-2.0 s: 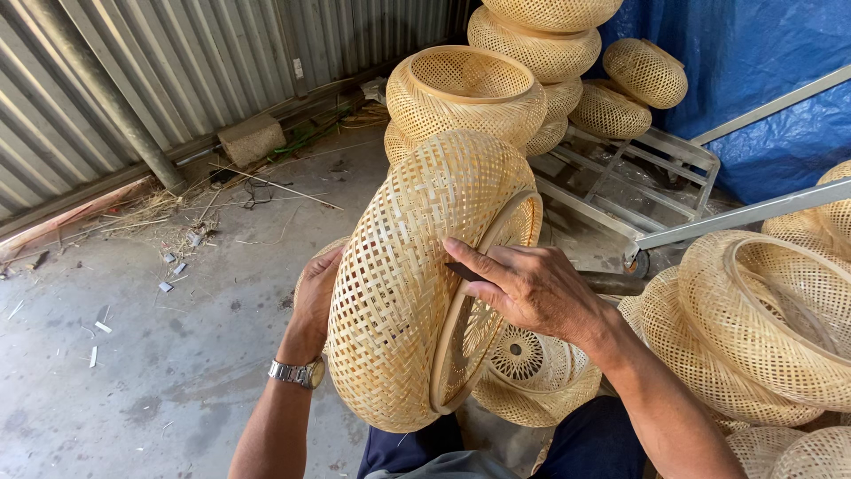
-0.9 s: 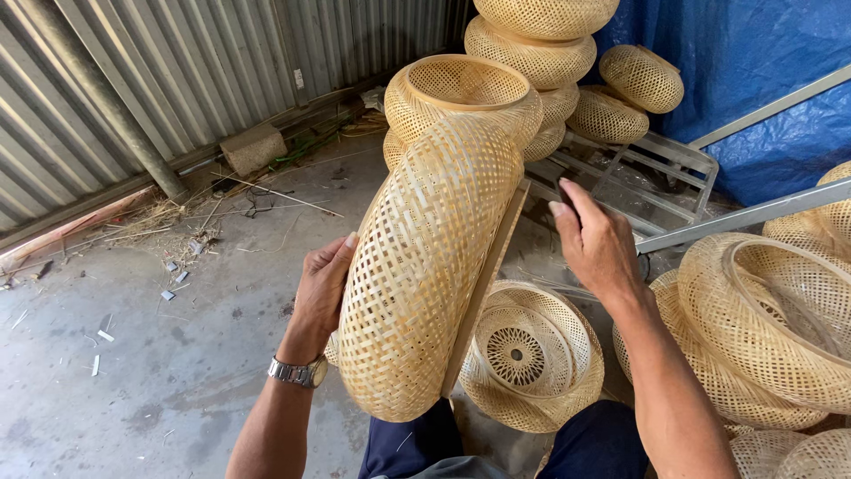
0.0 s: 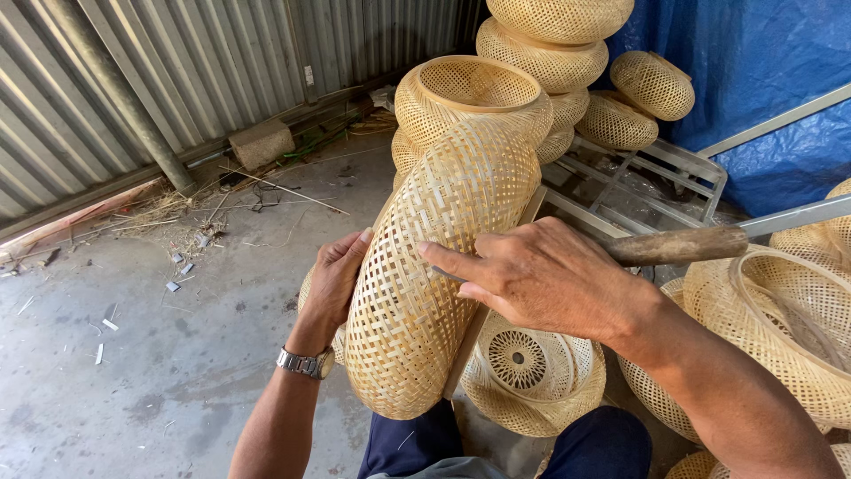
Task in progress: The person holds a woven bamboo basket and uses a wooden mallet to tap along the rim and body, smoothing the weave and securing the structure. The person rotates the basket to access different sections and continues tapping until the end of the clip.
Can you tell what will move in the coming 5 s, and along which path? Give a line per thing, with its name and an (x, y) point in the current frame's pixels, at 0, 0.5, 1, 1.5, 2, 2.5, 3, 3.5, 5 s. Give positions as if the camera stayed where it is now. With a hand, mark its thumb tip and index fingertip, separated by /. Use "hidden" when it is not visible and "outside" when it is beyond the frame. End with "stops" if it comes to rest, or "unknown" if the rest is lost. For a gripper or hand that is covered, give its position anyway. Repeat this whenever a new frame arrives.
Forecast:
round woven bamboo basket: (439, 269) (436, 267) (426, 262) (416, 258) (416, 259) (416, 258) (415, 255) (420, 259) (423, 259)
knife with wooden handle: (605, 253) (595, 252) (550, 289) (559, 305) (525, 292) (542, 289) (529, 369) (543, 395) (519, 363)
left hand: (367, 234)/(388, 238) (365, 235)/(385, 236) (349, 231)/(370, 228) (338, 228)/(358, 226) (341, 233)/(365, 234) (342, 248)/(363, 237) (344, 258)/(365, 246) (354, 272)/(378, 262) (339, 224)/(360, 222)
right hand: (466, 299)/(418, 248) (458, 289)/(415, 263) (461, 286)/(433, 248) (456, 327)/(428, 302) (446, 273)/(439, 224) (472, 253)/(459, 211) (459, 313)/(459, 245) (471, 324)/(477, 263) (463, 340)/(462, 277)

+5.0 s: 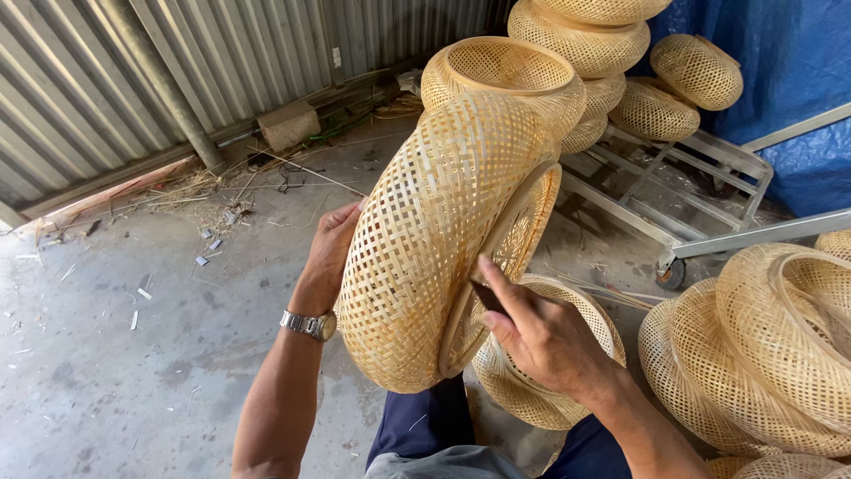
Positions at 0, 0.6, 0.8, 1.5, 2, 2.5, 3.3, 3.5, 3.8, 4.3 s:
round woven bamboo basket: (444, 242) (453, 241) (454, 242) (459, 251) (466, 258) (449, 245) (459, 261) (459, 264) (459, 267) (454, 262)
knife with wooden handle: (539, 346) (576, 291) (573, 297) (592, 245) (617, 223) (603, 283) (609, 210) (625, 180) (625, 169) (597, 195)
left hand: (363, 203)/(384, 202) (381, 199)/(401, 203) (383, 196)/(401, 200) (398, 200)/(419, 205) (413, 207)/(432, 211) (370, 199)/(389, 201) (396, 213)/(417, 217) (403, 218)/(422, 227) (403, 222)/(423, 228) (391, 215)/(411, 221)
right hand: (482, 321)/(485, 258) (468, 286)/(418, 251) (465, 282)/(420, 258) (472, 257)/(436, 197) (467, 207)/(434, 182) (546, 222)/(557, 242) (493, 205)/(477, 174) (485, 213)/(464, 164) (474, 207)/(449, 188) (459, 195)/(434, 162)

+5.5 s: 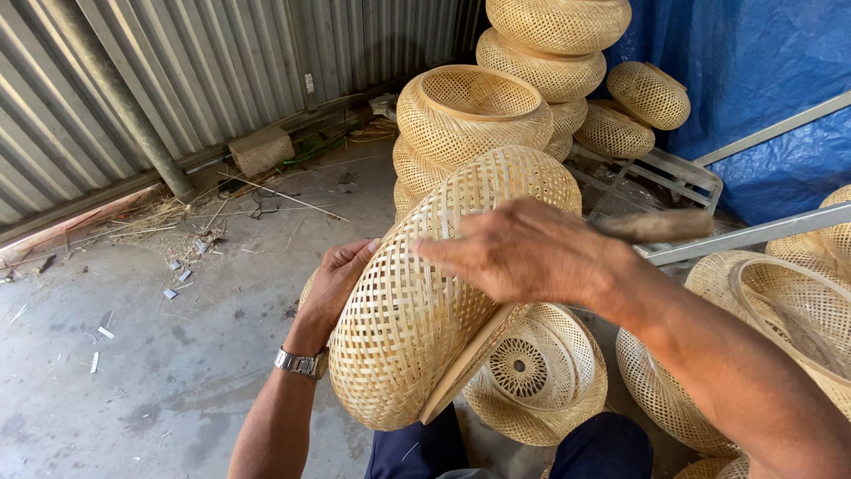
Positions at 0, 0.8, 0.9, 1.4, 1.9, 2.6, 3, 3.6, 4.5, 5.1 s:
round woven bamboo basket: (444, 286) (427, 271) (426, 270) (433, 260) (424, 296) (425, 306) (424, 304) (422, 305) (429, 299) (426, 297)
knife with wooden handle: (585, 236) (515, 355) (504, 364) (492, 346) (526, 340) (576, 282) (572, 278) (585, 270) (582, 265) (565, 274)
left hand: (377, 244)/(398, 252) (344, 230)/(363, 230) (344, 228)/(365, 229) (345, 241)/(369, 231) (334, 247)/(353, 247) (338, 254)/(354, 255) (338, 251)/(354, 249) (334, 253)/(352, 254) (346, 247)/(365, 245) (341, 243)/(360, 243)
right hand: (438, 273)/(410, 256) (467, 326)/(470, 334) (452, 335)/(460, 347) (460, 309)/(474, 330) (489, 275)/(472, 310) (472, 275)/(455, 210) (471, 265)/(449, 217) (472, 268)/(451, 208) (476, 246)/(450, 219) (474, 240)/(463, 197)

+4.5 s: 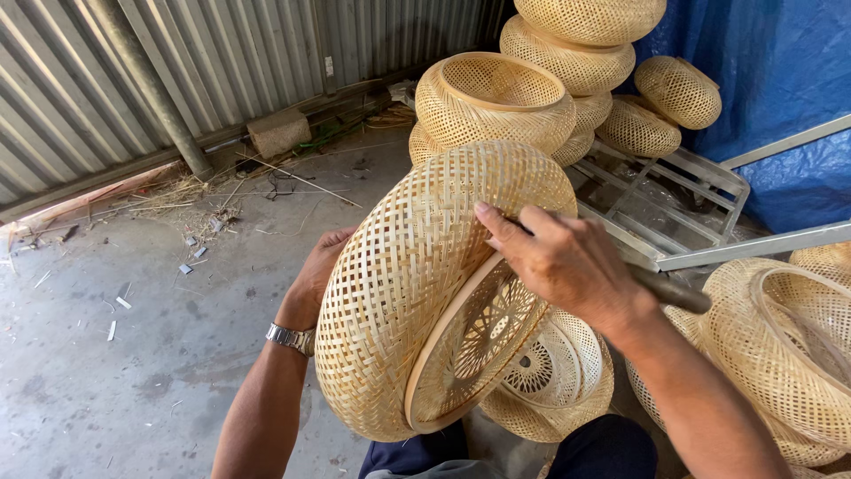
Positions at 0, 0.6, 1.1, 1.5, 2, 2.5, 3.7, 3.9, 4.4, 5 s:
knife with wooden handle: (605, 263) (587, 271) (576, 291) (568, 298) (586, 276) (595, 229) (593, 237) (595, 233) (552, 214) (544, 310)
left hand: (364, 231)/(383, 230) (360, 226)/(378, 228) (355, 227)/(372, 229) (356, 230)/(374, 232) (359, 231)/(377, 234) (352, 232)/(369, 233) (356, 235)/(373, 235) (357, 235)/(374, 235) (348, 233)/(365, 233) (342, 235)/(362, 235)
right hand: (496, 237)/(472, 208) (496, 231)/(488, 186) (468, 301)/(439, 242) (461, 304)/(428, 259) (468, 269)/(441, 210) (519, 175)/(518, 133) (459, 245)/(427, 201) (456, 243)/(429, 214) (427, 191)/(409, 125) (487, 274)/(482, 229)

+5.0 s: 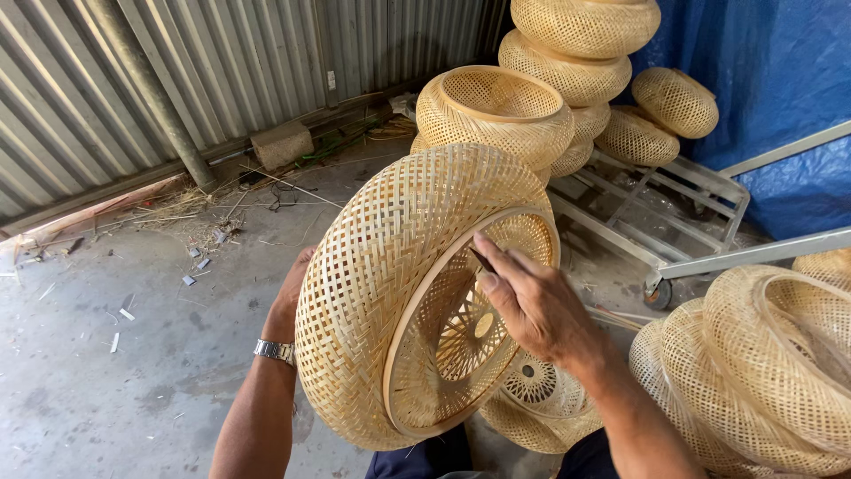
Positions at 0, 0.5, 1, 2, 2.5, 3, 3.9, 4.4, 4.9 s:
round woven bamboo basket: (425, 295) (426, 299) (426, 299) (419, 301) (415, 303) (414, 305) (435, 289) (448, 281) (444, 278)
knife with wooden handle: (539, 319) (563, 274) (568, 285) (550, 337) (535, 359) (545, 338) (489, 388) (502, 350) (525, 308)
left hand: (340, 246)/(360, 246) (337, 249)/(351, 253) (336, 253)/(355, 252) (323, 258)/(350, 249) (282, 276)/(304, 278) (292, 267)/(321, 267) (357, 237)/(380, 235) (389, 211)/(409, 211) (373, 206)/(403, 214)
right hand: (482, 284)/(477, 239) (471, 266)/(467, 200) (471, 272)/(449, 217) (475, 316)/(463, 259) (454, 364)/(449, 295) (476, 306)/(485, 240) (448, 347)/(447, 354) (468, 307)/(475, 324) (515, 242)/(518, 246)

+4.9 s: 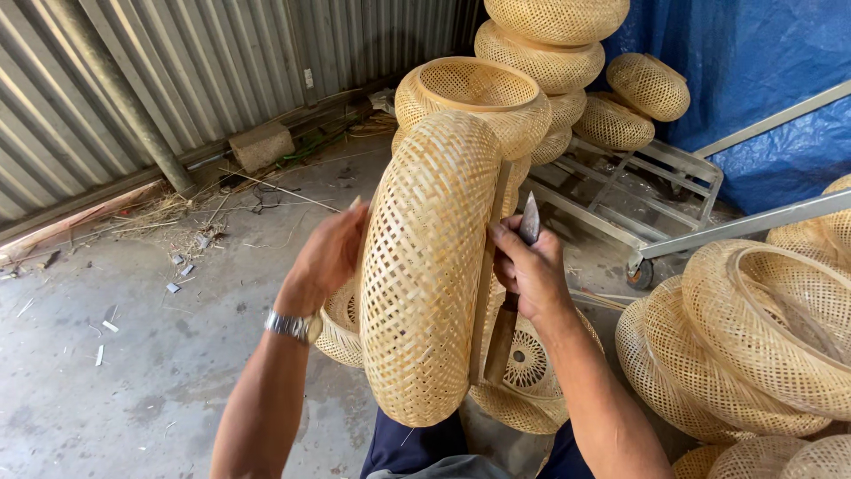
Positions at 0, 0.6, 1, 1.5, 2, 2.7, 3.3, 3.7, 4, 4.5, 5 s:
round woven bamboo basket: (431, 269) (443, 259) (443, 262) (443, 261) (448, 252) (448, 254) (461, 256) stops
knife with wooden handle: (512, 293) (528, 301) (522, 434) (520, 415) (475, 384) (519, 350) (542, 312) (540, 318) (508, 394) (523, 340) (527, 346)
left hand: (357, 203)/(387, 209) (365, 246)/(385, 241) (354, 244)/(374, 239) (354, 235)/(371, 233) (360, 224)/(375, 224) (372, 218)/(391, 214) (381, 221)/(399, 221) (386, 225)/(404, 220) (379, 217)/(396, 216) (370, 219)/(386, 218) (373, 221)/(390, 220)
right hand: (498, 229)/(501, 233) (533, 230)/(515, 236) (530, 369)/(511, 367) (512, 369)/(500, 370) (448, 356)/(435, 346) (471, 319)/(475, 271) (456, 304)/(413, 273) (456, 305)/(409, 289) (415, 401)/(385, 379) (444, 330)/(437, 272) (429, 341)/(408, 293)

